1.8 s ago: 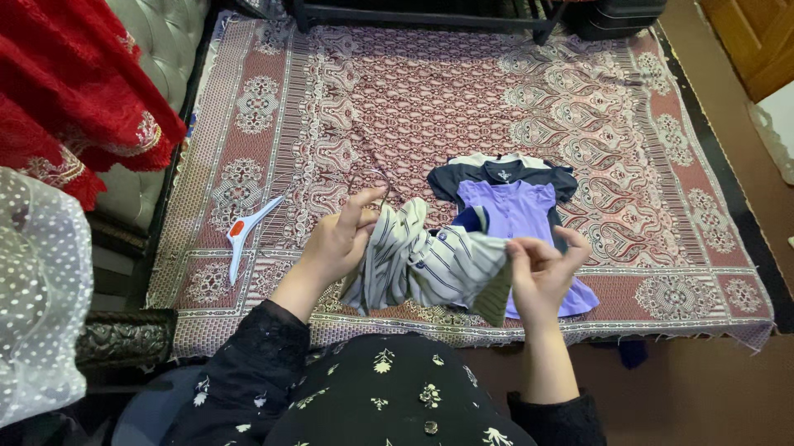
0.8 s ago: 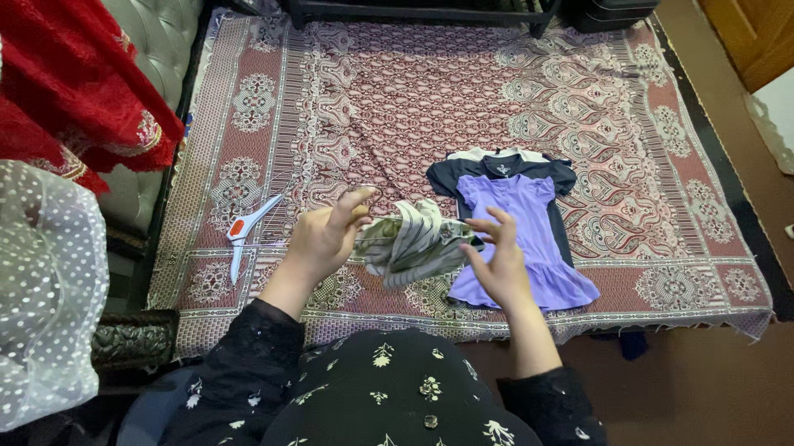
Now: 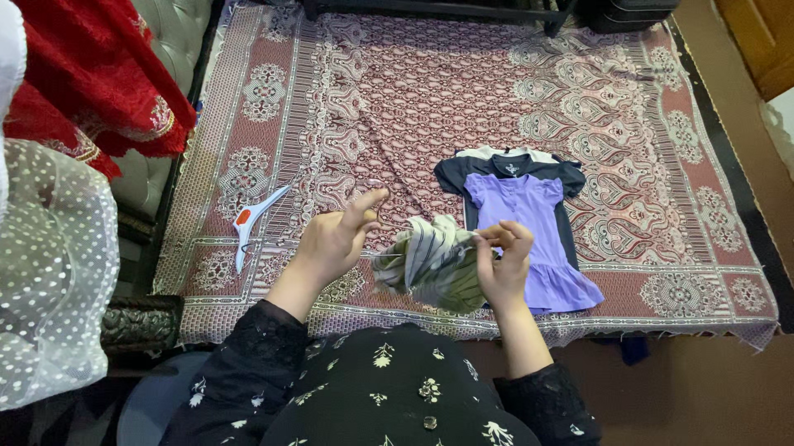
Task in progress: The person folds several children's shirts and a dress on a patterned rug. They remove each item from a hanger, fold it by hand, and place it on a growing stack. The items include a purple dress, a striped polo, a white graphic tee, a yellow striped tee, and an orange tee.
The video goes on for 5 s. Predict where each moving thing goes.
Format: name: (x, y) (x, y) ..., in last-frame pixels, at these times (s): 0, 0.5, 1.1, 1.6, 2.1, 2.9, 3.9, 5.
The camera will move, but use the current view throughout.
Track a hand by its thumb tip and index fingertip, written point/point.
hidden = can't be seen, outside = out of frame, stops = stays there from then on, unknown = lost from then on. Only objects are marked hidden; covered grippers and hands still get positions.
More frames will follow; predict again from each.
striped polo shirt with navy collar: (434, 260) (479, 252) (496, 260) (452, 249) (377, 248) (343, 208) (360, 226) (441, 198)
thin translucent hanger: (333, 248) (317, 243) (263, 250) (257, 234) (266, 217) (257, 210) (261, 226) (261, 226)
left hand: (373, 224)/(381, 190) (344, 210)/(346, 174) (321, 232)/(354, 202) (277, 220)/(270, 193) (272, 210)/(273, 206) (259, 212)/(253, 206) (365, 223)/(368, 207) (432, 154)/(432, 138)
right hand: (480, 238)/(505, 224) (568, 234)/(595, 235) (578, 220)/(602, 227) (488, 209)/(512, 200) (421, 221)/(438, 206) (373, 208)/(382, 191) (378, 215)/(394, 194) (471, 252)/(490, 223)

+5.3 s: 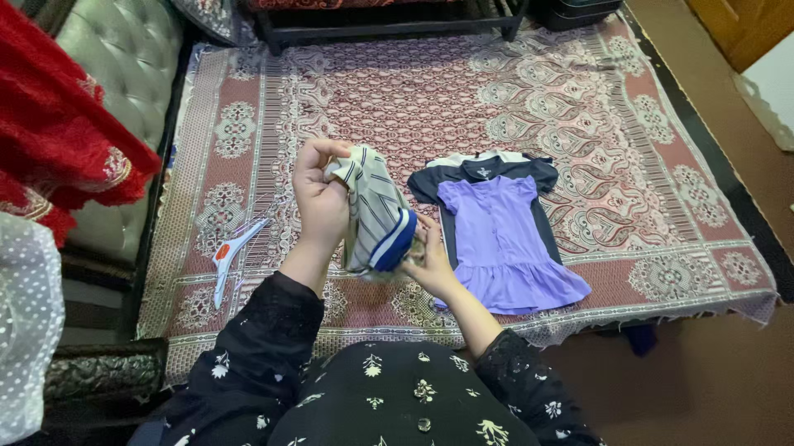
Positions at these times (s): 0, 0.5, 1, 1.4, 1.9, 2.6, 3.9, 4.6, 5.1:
striped polo shirt with navy collar: (376, 213) (341, 226) (321, 206) (368, 216) (441, 224) (479, 273) (492, 289) (523, 244) (501, 232)
left hand: (353, 161)/(344, 156) (319, 167)/(307, 161) (251, 153)/(234, 154) (249, 182)/(244, 169) (361, 250)/(354, 251) (450, 262)/(461, 256) (398, 242)/(412, 236) (473, 170)/(463, 173) (438, 199)/(433, 181)
right hand: (400, 262)/(418, 215) (381, 272)/(392, 222) (370, 232)/(397, 185) (466, 180)/(505, 158) (496, 189)/(553, 167) (526, 233)/(590, 217) (640, 317)/(691, 333) (613, 177)/(647, 161) (532, 224)/(552, 201)

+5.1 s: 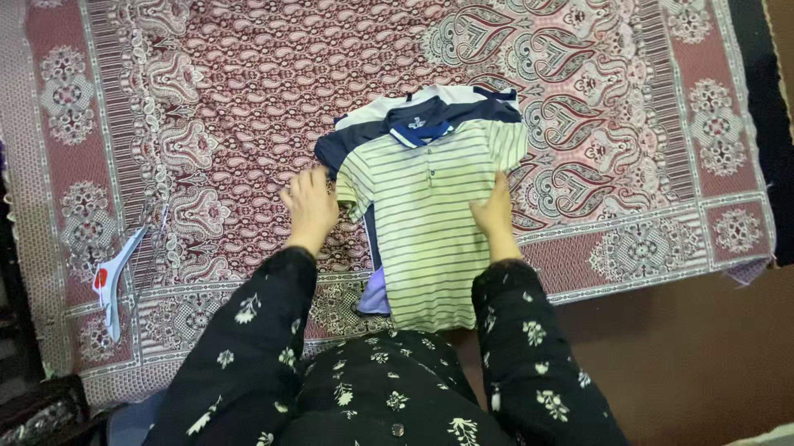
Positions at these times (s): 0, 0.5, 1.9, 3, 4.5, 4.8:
striped polo shirt with navy collar: (429, 217) (453, 212) stops
left hand: (333, 195)/(323, 171) (354, 230)/(342, 205) outside outside unknown
right hand: (471, 200)/(499, 168) (505, 218)/(551, 198) outside outside unknown

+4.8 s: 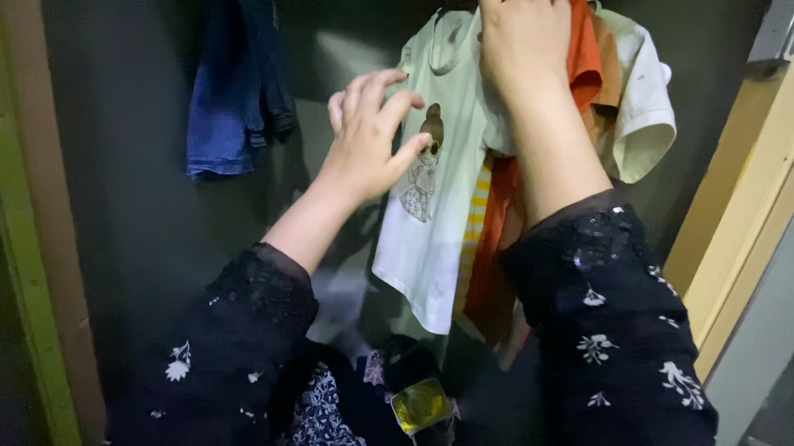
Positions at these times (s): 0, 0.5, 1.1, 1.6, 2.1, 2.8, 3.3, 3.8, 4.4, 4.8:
white graphic T-shirt: (437, 173) (435, 169) (407, 206) (388, 345) outside outside hidden hidden hidden hidden
black plastic hanger: hidden hidden hidden (400, 201) (342, 331) outside hidden hidden hidden hidden
left hand: (425, 141)/(418, 106) (397, 151)/(391, 120) (349, 193)/(339, 168) (313, 297)/(297, 263) (179, 428)/(160, 404) outside unknown
right hand: (500, 13)/(492, 3) (499, 4)/(497, 10) (485, 87)/(486, 65) (473, 255)/(499, 225) (435, 344)/(475, 324) (330, 397)/(361, 353) outside unknown

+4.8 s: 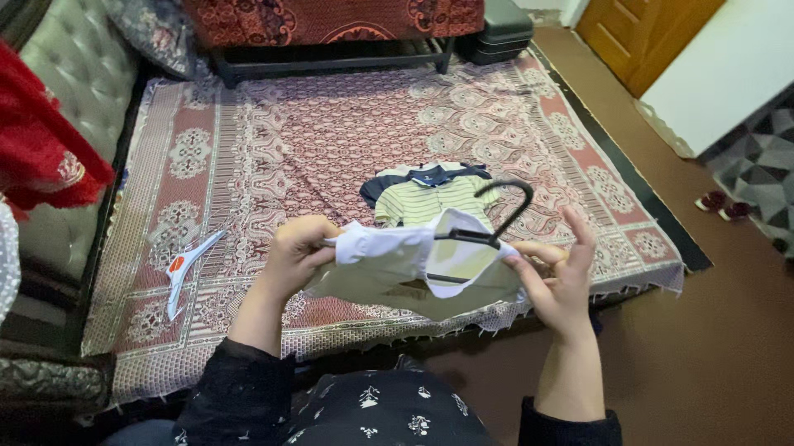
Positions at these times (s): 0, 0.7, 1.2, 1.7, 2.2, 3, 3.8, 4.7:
white graphic T-shirt: (416, 270) (379, 242) (343, 231) (355, 243) (358, 234) (374, 236) (450, 255) (397, 265)
black plastic hanger: (481, 239) (449, 205) (391, 219) (404, 209) (398, 208) hidden hidden hidden
left hand: (342, 250)/(341, 241) (301, 194)/(304, 184) (339, 176)/(344, 164) (346, 212)/(351, 201) (340, 188)/(344, 186) (436, 219)/(436, 213) (443, 245)/(452, 228) (370, 211)/(369, 204)
right hand: (514, 260)/(564, 214) (483, 223)/(524, 172) (423, 233)/(459, 181) (429, 229)/(475, 184) (422, 231)/(463, 191) (433, 251)/(482, 201) (483, 265)/(539, 220) (425, 274)/(461, 217)

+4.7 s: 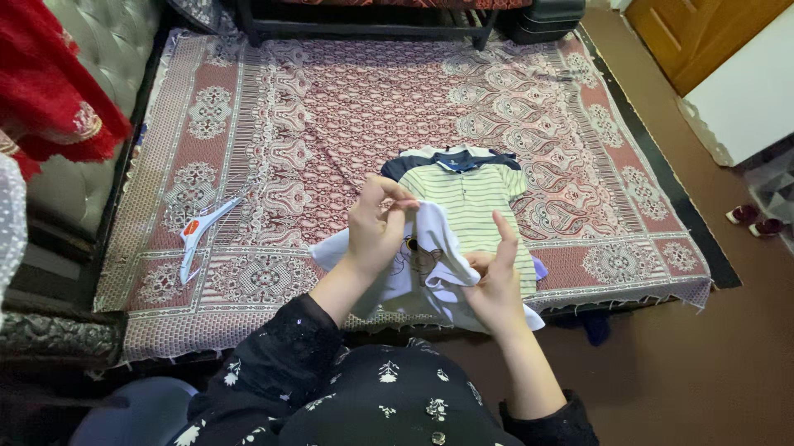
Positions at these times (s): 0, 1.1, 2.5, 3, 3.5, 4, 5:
white graphic T-shirt: (424, 263) (389, 243) (382, 236) (389, 254) (402, 271) (413, 262) (437, 245)
black plastic hanger: hidden (282, 219) (274, 226) (276, 240) (316, 248) (356, 256) (301, 243)
left hand: (402, 201)/(402, 194) (365, 190)/(357, 167) (349, 181)/(325, 154) (369, 210)/(378, 184) (397, 251)/(407, 215) (385, 235)/(391, 205) (301, 217)/(298, 194)
right hand: (452, 274)/(499, 217) (404, 249)/(461, 195) (409, 254)/(465, 196) (414, 259)/(465, 203) (419, 271)/(460, 210) (481, 273)/(505, 214) (558, 223)/(596, 213)

